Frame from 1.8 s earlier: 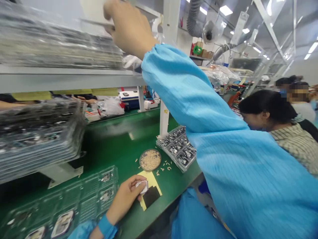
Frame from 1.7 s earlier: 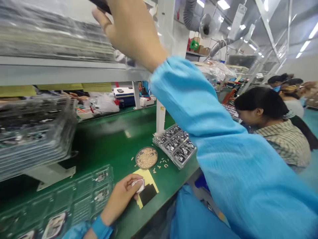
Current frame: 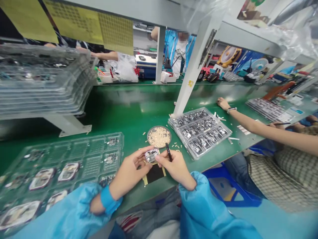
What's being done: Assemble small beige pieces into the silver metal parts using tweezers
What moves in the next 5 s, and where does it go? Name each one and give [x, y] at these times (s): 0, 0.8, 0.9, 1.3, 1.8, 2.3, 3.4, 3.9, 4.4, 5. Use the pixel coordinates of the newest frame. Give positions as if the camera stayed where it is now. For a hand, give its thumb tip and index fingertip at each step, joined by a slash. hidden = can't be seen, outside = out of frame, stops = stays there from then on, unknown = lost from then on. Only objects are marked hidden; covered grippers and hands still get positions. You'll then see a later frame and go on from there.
black tweezers: [168, 152] [169, 151] [168, 151] [166, 150] [163, 151] [163, 149] [167, 157] [166, 135] [176, 150] [179, 148]
purple-rimmed silver casing: [152, 155] [153, 155] [152, 155] [151, 156] [152, 158] [150, 158] [151, 161] [154, 165] [141, 135] [131, 112]
purple-rimmed silver casing: hidden [170, 107] [170, 107] [170, 107] [170, 107] [170, 107] [170, 107] [170, 107] [170, 107] [165, 117]
left hand: [155, 164]/[154, 148] [153, 161]/[153, 148] [154, 161]/[153, 148] [155, 161]/[156, 150] [153, 161]/[156, 153] [151, 160]/[154, 153] [151, 163]/[156, 156] [152, 164]/[155, 158] unknown
right hand: [155, 158]/[157, 163] [156, 156]/[159, 162] [156, 157]/[161, 157] [153, 159]/[155, 152] [151, 160]/[154, 160] [151, 158]/[154, 148] [161, 159]/[163, 158] [166, 138]/[164, 139] [171, 150]/[166, 151] [172, 149]/[172, 156]

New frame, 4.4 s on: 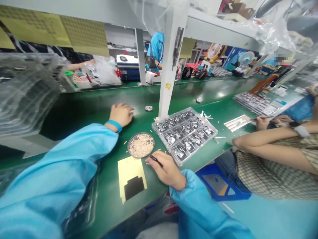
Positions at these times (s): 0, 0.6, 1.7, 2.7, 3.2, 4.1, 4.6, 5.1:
black tweezers: [156, 161] [161, 157] [152, 163] [150, 170] [150, 168] [153, 179] [153, 180] [158, 163]
purple-rimmed silver casing: [119, 148] [109, 121] stops
purple-rimmed silver casing: [149, 108] [135, 127] [126, 174] [125, 175] [125, 175] stops
right hand: [150, 162]/[146, 163] [152, 160]/[154, 166] [142, 171]/[144, 169] [139, 174]/[138, 172] [140, 174]/[139, 171] [138, 184]/[137, 182] [138, 184]/[136, 182] [148, 164]/[149, 163]

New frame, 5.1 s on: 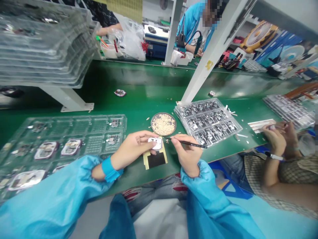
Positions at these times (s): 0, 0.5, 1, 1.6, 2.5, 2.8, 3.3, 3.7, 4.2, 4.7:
black tweezers: [185, 142] [181, 151] [178, 151] [208, 124] [186, 127] [176, 136] [173, 144] [175, 141] [175, 139] [174, 138]
purple-rimmed silver casing: [155, 143] [159, 140] [159, 143] [150, 141] [154, 149] [154, 151] [157, 143] [158, 142] stops
small silver circuit board: hidden hidden hidden hidden [177, 132] [160, 142] [157, 143] [158, 142] stops
left hand: [159, 143]/[159, 138] [157, 138]/[161, 134] [157, 142]/[162, 137] [158, 140]/[156, 133] [161, 142]/[162, 143] [160, 142]/[159, 146] [155, 140]/[160, 135] stops
right hand: [174, 141]/[176, 140] [164, 152]/[167, 149] [162, 151]/[165, 151] [199, 124]/[199, 127] [178, 130]/[175, 124] [162, 141]/[163, 138] [162, 146]/[164, 153] [162, 143]/[166, 151] [163, 140]/[166, 149] [162, 139]/[166, 147]

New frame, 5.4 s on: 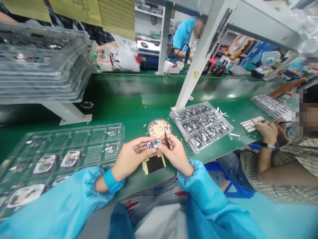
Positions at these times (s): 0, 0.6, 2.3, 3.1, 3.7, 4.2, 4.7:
black tweezers: [167, 140] [166, 141] [176, 133] [176, 143] [168, 146] [173, 144] [170, 151]
purple-rimmed silver casing: [154, 144] [154, 144] [114, 109] [114, 113] stops
purple-rimmed silver casing: [71, 159] [71, 159] hidden [65, 163] [149, 153] stops
left hand: [156, 150]/[155, 139] [155, 148]/[156, 140] [120, 110]/[120, 112] [70, 160]/[67, 153] [151, 153]/[154, 149] stops
right hand: [157, 146]/[160, 140] [152, 146]/[156, 145] [171, 136]/[169, 139] [168, 148]/[168, 146] [162, 150]/[162, 149] [165, 149]/[167, 147] [160, 153]/[159, 152]

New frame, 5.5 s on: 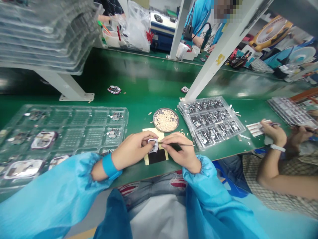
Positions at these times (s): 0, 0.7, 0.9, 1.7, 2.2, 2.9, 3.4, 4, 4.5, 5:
black tweezers: [176, 144] [175, 144] [178, 146] [176, 146] [177, 147] [209, 135] [204, 120] [172, 140] [170, 142] [170, 139]
purple-rimmed silver casing: [153, 145] [153, 144] [152, 144] [153, 144] [154, 144] [151, 144] [152, 146] [156, 143] stops
small silver circuit board: hidden hidden hidden hidden hidden hidden [198, 123] [158, 140] stops
left hand: [154, 144]/[158, 140] [153, 145]/[157, 139] [154, 145]/[157, 138] [155, 145]/[157, 138] [154, 145]/[157, 138] [157, 145]/[155, 137] [157, 136]/[159, 141] [157, 147]/[160, 134] stops
right hand: [163, 146]/[164, 145] [165, 148]/[165, 146] [168, 150]/[169, 148] [164, 149]/[164, 147] [164, 150]/[165, 146] [200, 135]/[191, 141] [197, 123]/[200, 120] [164, 144]/[166, 140] [162, 144]/[169, 139] [162, 143]/[170, 138]

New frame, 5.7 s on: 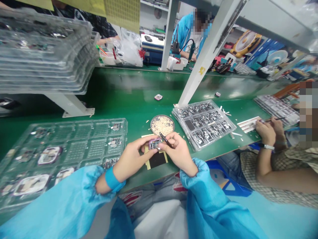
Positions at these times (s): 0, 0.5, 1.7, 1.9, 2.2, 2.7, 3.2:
left hand: [156, 149]/[158, 137] [156, 148]/[157, 136] [158, 148]/[156, 136] [158, 146]/[158, 136] [156, 145]/[159, 138] [154, 144]/[157, 140] [152, 145]/[154, 146]
right hand: [159, 145]/[166, 142] [158, 145]/[167, 141] [157, 143]/[162, 137] [156, 143]/[159, 137] [153, 144]/[158, 144] [157, 140]/[158, 136] [156, 146]/[155, 143]

